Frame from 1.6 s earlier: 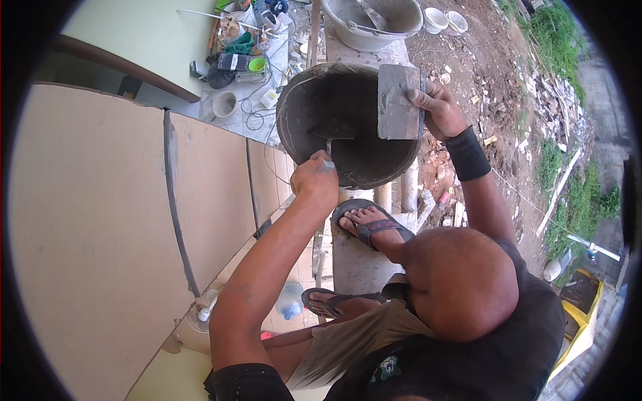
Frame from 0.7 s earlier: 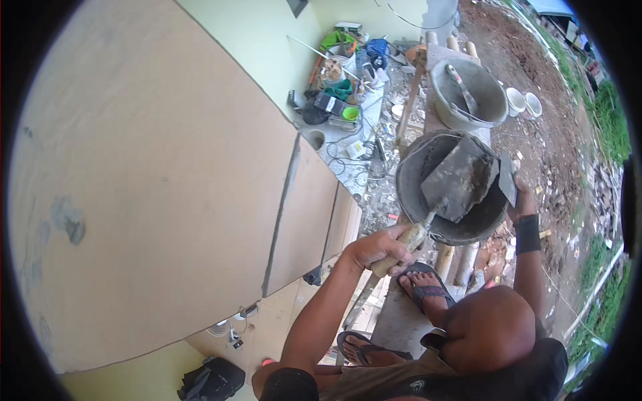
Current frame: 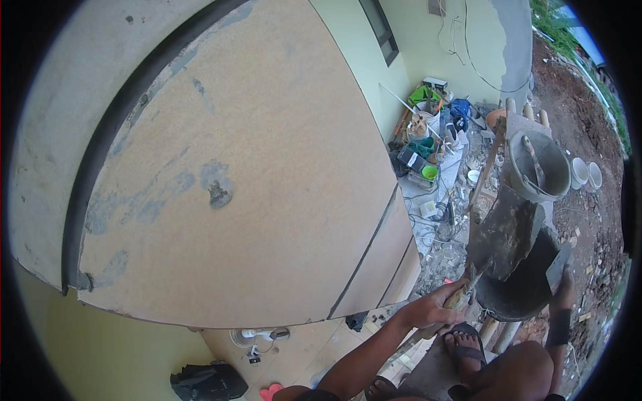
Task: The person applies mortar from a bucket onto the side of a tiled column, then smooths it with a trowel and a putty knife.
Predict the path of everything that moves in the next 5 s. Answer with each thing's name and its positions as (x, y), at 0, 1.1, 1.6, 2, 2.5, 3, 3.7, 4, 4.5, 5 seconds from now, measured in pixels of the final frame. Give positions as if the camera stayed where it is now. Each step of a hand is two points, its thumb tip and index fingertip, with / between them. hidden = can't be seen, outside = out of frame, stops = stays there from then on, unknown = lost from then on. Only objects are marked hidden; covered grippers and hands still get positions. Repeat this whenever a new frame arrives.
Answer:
wooden-handled trowel: (487, 263) (431, 229) (431, 216) (460, 229) (474, 232) (484, 228) (447, 219) (449, 222) (449, 214) (464, 216)
flat rectangular putty knife: (558, 268) (526, 210) (524, 182) outside outside outside (512, 173) (500, 169) outside (198, 6)
left hand: (458, 320)/(470, 285) (448, 282)/(442, 274) (446, 272)/(440, 265) (469, 280)/(464, 271) (475, 284)/(471, 274) (479, 282)/(476, 270) (462, 271)/(463, 269) (464, 277)/(463, 274) (465, 272)/(466, 271) (476, 273)/(476, 270)
right hand: (565, 272)/(562, 264) (529, 232)/(529, 214) (541, 208)/(546, 187) outside outside outside (528, 190)/(536, 187) (514, 197)/(536, 195) outside outside

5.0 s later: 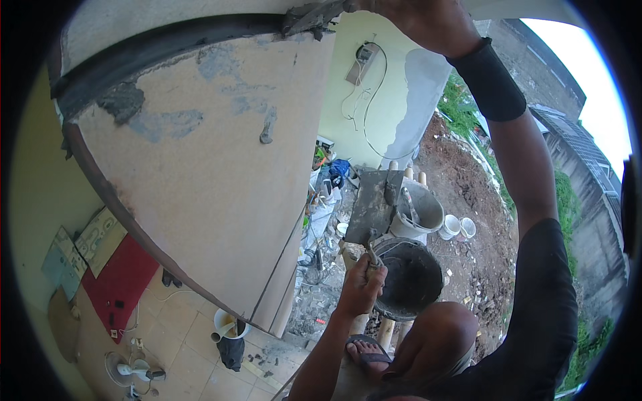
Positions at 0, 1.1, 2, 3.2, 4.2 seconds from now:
wooden-handled trowel: (369, 227) (370, 226) (381, 225) (383, 228) (385, 229)
flat rectangular putty knife: (321, 14) (344, 49) outside (339, 59) (325, 27)
right hand: outside (370, 53)/(369, 46) outside (361, 59)/(369, 52) (337, 38)/(349, 36)

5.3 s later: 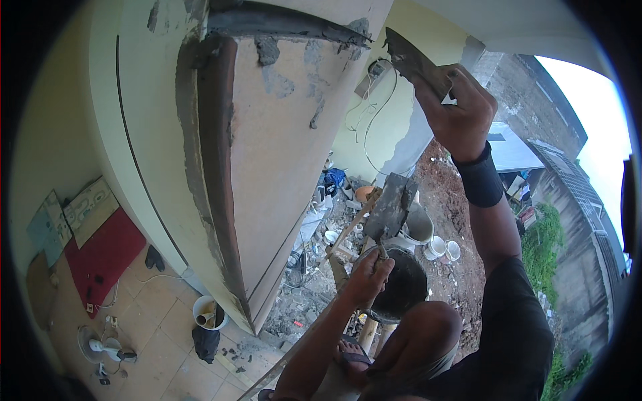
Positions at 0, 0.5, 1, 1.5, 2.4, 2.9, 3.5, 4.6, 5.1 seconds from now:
wooden-handled trowel: (384, 227) (386, 235) (373, 226) (371, 218) (379, 217) (391, 221) (389, 220) (395, 219) (398, 221)
flat rectangular putty knife: (414, 62) (414, 192) (430, 195) (421, 206) (392, 28) (379, 31) (372, 55) (359, 39) (366, 61)
left hand: (390, 261)/(387, 266) (373, 253)/(385, 269) (362, 250)/(374, 266) (382, 255)/(382, 262) (386, 254)/(382, 256) (396, 258)/(390, 261) (396, 258)/(392, 258) (399, 257)/(394, 259) (404, 257)/(401, 254)
right hand: (417, 86)/(428, 84) (423, 195)/(417, 187) (435, 197)/(439, 196) (428, 217)/(433, 205) (407, 34)/(412, 20) (392, 41)/(408, 37) (405, 69)/(409, 60) (387, 50)/(399, 34) (390, 83)/(402, 73)

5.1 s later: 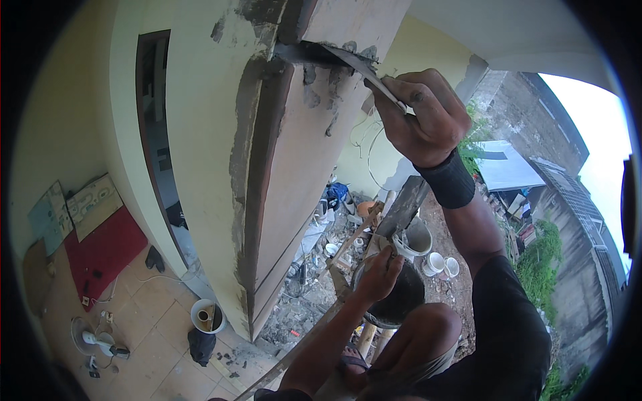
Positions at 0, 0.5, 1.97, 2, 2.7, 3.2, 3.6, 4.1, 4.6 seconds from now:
wooden-handled trowel: (395, 223) (393, 224) (390, 226) (390, 226) (387, 228) (386, 230) stops
flat rectangular putty knife: (366, 73) (361, 70) (379, 71) (379, 71) (382, 71) (390, 76) (396, 76) (391, 61) (400, 80)
left hand: (400, 256)/(398, 254) (396, 256)/(394, 256) (394, 256)/(391, 260) (394, 256)/(391, 260) (390, 259)/(386, 265) (387, 259)/(384, 264) stops
right hand: (385, 92)/(393, 83) (385, 91)/(383, 78) (382, 79)/(390, 75) (382, 81)/(389, 76) (388, 76)/(395, 76) (397, 82)/(404, 80) (398, 86)/(406, 84) (397, 64)/(403, 62) (401, 85)/(410, 85)

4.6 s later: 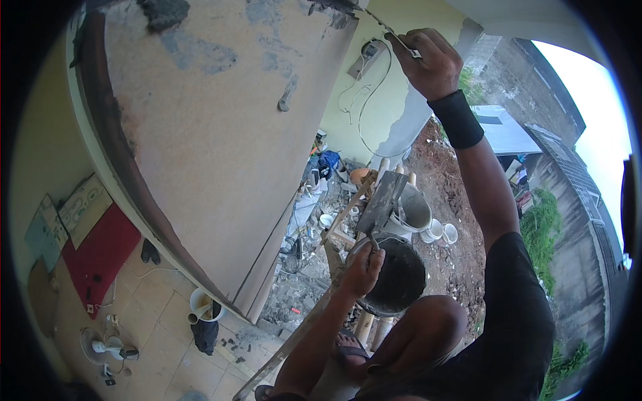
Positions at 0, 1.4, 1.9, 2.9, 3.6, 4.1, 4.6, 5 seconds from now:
wooden-handled trowel: (377, 218) (351, 240) (367, 252) (368, 238) (356, 213) (357, 216) (349, 218) (351, 218)
flat rectangular putty knife: (389, 31) (414, 200) (416, 173) (416, 192) (429, 193) (417, 192) (435, 98) (385, 13)
left hand: (380, 251)/(377, 254) (334, 253)/(335, 277) (346, 261)/(347, 284) (351, 247)/(358, 267) (359, 244)/(361, 256) (366, 252)/(362, 255) stops
right hand: (391, 38)/(404, 38) (419, 212)/(437, 210) (421, 187)/(426, 179) (427, 210)/(428, 196) (434, 207)/(432, 200) (421, 215)/(426, 204) (452, 109)/(453, 93) (407, 21)/(408, 20)

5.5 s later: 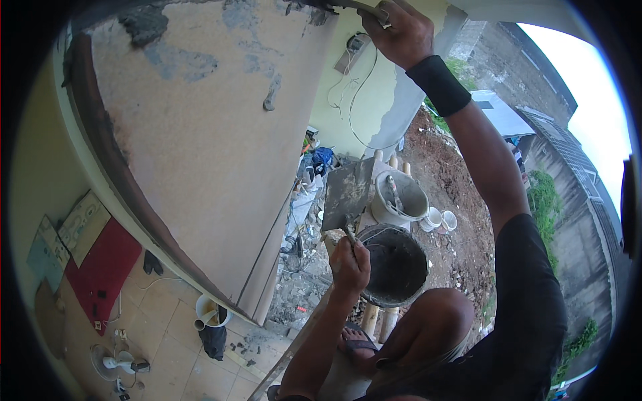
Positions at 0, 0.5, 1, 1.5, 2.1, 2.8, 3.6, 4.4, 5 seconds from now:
wooden-handled trowel: (345, 212) (341, 212) (346, 209) (348, 209) (353, 207) (368, 199) (362, 218) (347, 254) (342, 252)
flat rectangular putty knife: (361, 7) (362, 20) (367, 27) (367, 25) (357, 21) (315, 2) (438, 190) (315, 122) hidden
left hand: (357, 243)/(357, 242) (354, 242)/(353, 245) (360, 242)/(357, 244) (360, 242)/(359, 244) (368, 240)/(364, 244) (380, 234)/(374, 234) (349, 233)/(357, 254) (338, 255)/(341, 268) (333, 269)/(340, 279)
right hand: (369, 11)/(376, 13) (372, 26)/(379, 23) (375, 36)/(378, 29) (381, 37)/(380, 27) (362, 28)/(367, 22) (350, 8)/(356, 6) (443, 208)/(441, 197) (321, 115)/(320, 118) (333, 245)/(333, 242)

